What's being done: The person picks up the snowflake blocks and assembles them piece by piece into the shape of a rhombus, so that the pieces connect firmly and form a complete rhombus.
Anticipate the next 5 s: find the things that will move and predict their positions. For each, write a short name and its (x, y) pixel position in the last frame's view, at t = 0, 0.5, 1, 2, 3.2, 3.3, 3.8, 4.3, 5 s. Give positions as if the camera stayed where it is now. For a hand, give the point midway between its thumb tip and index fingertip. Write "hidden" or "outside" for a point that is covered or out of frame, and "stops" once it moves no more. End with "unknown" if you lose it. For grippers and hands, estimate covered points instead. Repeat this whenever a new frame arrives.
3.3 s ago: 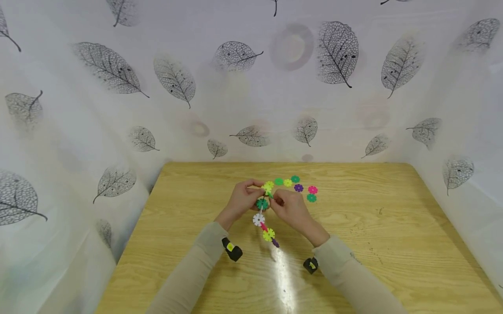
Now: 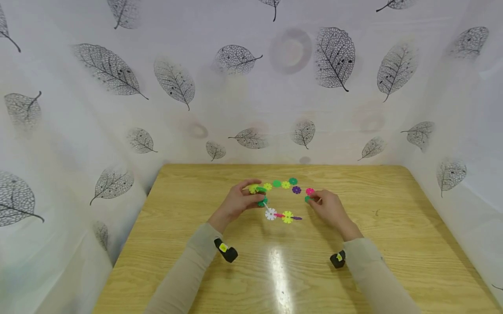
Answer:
teal snowflake block: (308, 200) (308, 199) (309, 199) (310, 201) (288, 194) (287, 194) (280, 193) (276, 194) (273, 195)
right hand: (309, 201) (310, 200) (310, 200) (310, 199) (290, 194) (288, 193) (282, 192) (278, 193) (275, 194)

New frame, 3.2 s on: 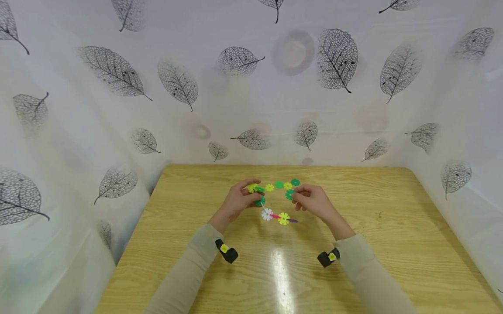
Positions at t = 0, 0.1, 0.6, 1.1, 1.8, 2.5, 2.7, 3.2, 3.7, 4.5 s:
teal snowflake block: (290, 194) (289, 195) (281, 194) (278, 194) stops
left hand: (261, 189) (261, 189) (264, 190) (266, 191) (268, 192) stops
right hand: (292, 195) (290, 194) (284, 193) (280, 194) (277, 195) (278, 196) (278, 195) stops

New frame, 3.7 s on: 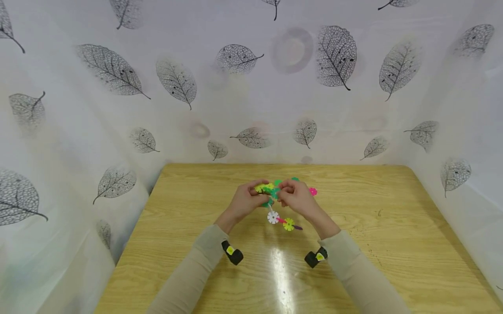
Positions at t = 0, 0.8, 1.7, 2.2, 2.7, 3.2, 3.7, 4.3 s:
right hand: (277, 192) (276, 190) (281, 189) (305, 185) (310, 190) (318, 192) stops

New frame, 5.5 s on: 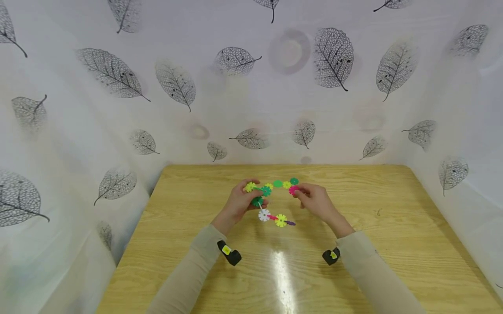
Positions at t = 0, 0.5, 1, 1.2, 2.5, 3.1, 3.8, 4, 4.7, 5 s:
multicolored snowflake block assembly: (259, 204) (261, 205) (265, 207) (265, 207) (269, 207) (268, 210) (263, 210) stops
pink snowflake block: (294, 190) (286, 189) (278, 190) (278, 190) (278, 193) (276, 193) (272, 195) stops
right hand: (293, 192) (285, 191) (277, 193) (277, 193) (277, 196) (275, 195) (288, 189) (293, 189) (298, 191) (299, 190)

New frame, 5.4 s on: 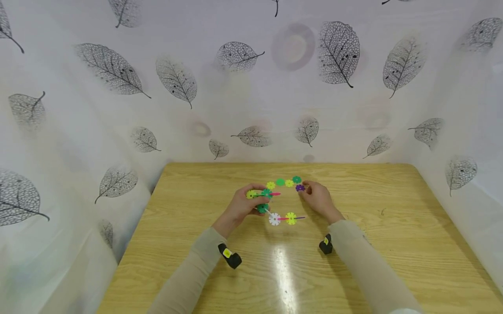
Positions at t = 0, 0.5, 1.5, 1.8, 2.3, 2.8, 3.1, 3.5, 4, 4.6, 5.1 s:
purple snowflake block: (299, 188) (300, 189) (301, 189) (297, 187) (288, 185) (283, 187) (281, 188) (280, 189) (280, 189) (281, 189) (278, 192)
right hand: (302, 188) (301, 189) (302, 189) (299, 187) (290, 186) (285, 187) (284, 188) (282, 189) stops

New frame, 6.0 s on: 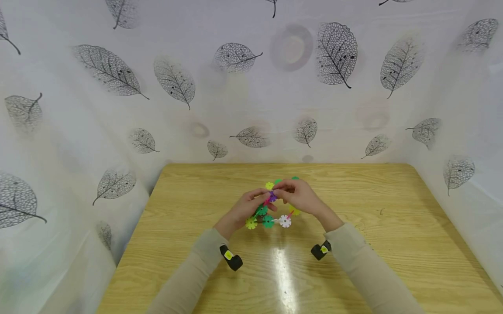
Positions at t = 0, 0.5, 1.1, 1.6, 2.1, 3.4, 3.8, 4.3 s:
right hand: (274, 191) (290, 180) (300, 182) (299, 181) (296, 179) (299, 187) (297, 183) (289, 183)

